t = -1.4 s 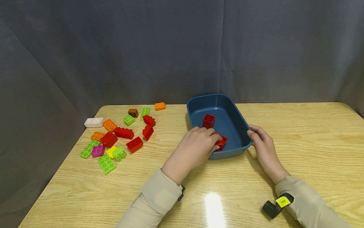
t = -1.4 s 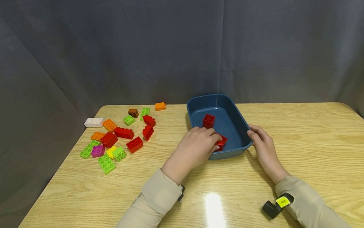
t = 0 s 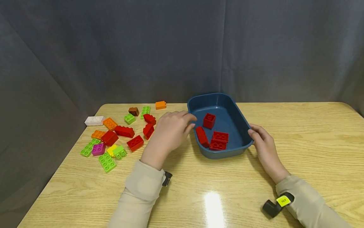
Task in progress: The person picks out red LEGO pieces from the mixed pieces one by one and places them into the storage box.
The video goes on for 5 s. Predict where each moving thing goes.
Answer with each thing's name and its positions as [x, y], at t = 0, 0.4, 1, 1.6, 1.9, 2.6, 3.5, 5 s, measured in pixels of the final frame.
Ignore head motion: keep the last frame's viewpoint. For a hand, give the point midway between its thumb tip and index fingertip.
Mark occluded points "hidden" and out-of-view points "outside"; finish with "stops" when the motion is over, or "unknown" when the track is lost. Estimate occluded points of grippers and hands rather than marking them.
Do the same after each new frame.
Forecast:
red LEGO brick: [148, 131] hidden hidden [151, 125] [152, 126] [156, 128] [173, 114] [212, 140]
left hand: [194, 123] [175, 116] [155, 124] [154, 128] [156, 129] [161, 125] [179, 112] [214, 138]

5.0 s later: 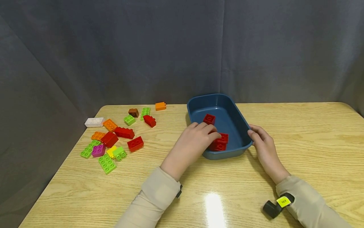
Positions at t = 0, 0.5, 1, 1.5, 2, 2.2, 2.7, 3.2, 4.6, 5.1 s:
red LEGO brick: [135, 144] [135, 144] [135, 144] [135, 144] [135, 144] [135, 144] [135, 144] [135, 144] [141, 140] [151, 133]
left hand: [213, 139] [214, 138] [211, 135] [205, 130] [187, 124] [177, 121] [160, 125] [152, 134] [146, 141] [156, 133]

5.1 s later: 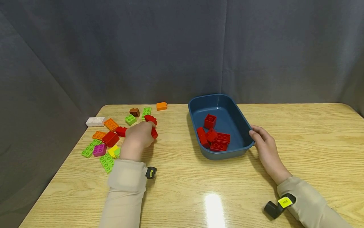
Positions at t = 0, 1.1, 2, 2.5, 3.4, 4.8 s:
red LEGO brick: [153, 132] [169, 121] [200, 124] [213, 130] [230, 133] [238, 144]
left hand: [157, 133] [172, 120] [202, 123] [215, 129] [230, 131] [240, 133]

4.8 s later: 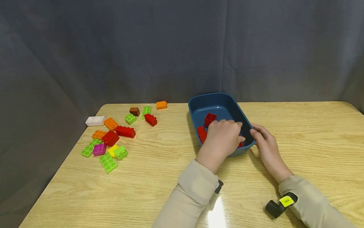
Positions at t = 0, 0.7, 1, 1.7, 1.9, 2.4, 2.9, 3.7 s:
left hand: [240, 131] [216, 111] [203, 106] [185, 106] [179, 108] [170, 110] [165, 114] [157, 117]

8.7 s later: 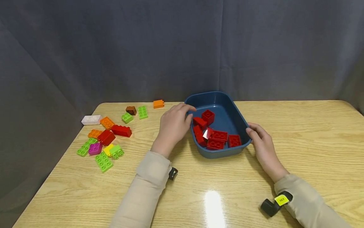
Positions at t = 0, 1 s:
left hand: [194, 113] [144, 117]

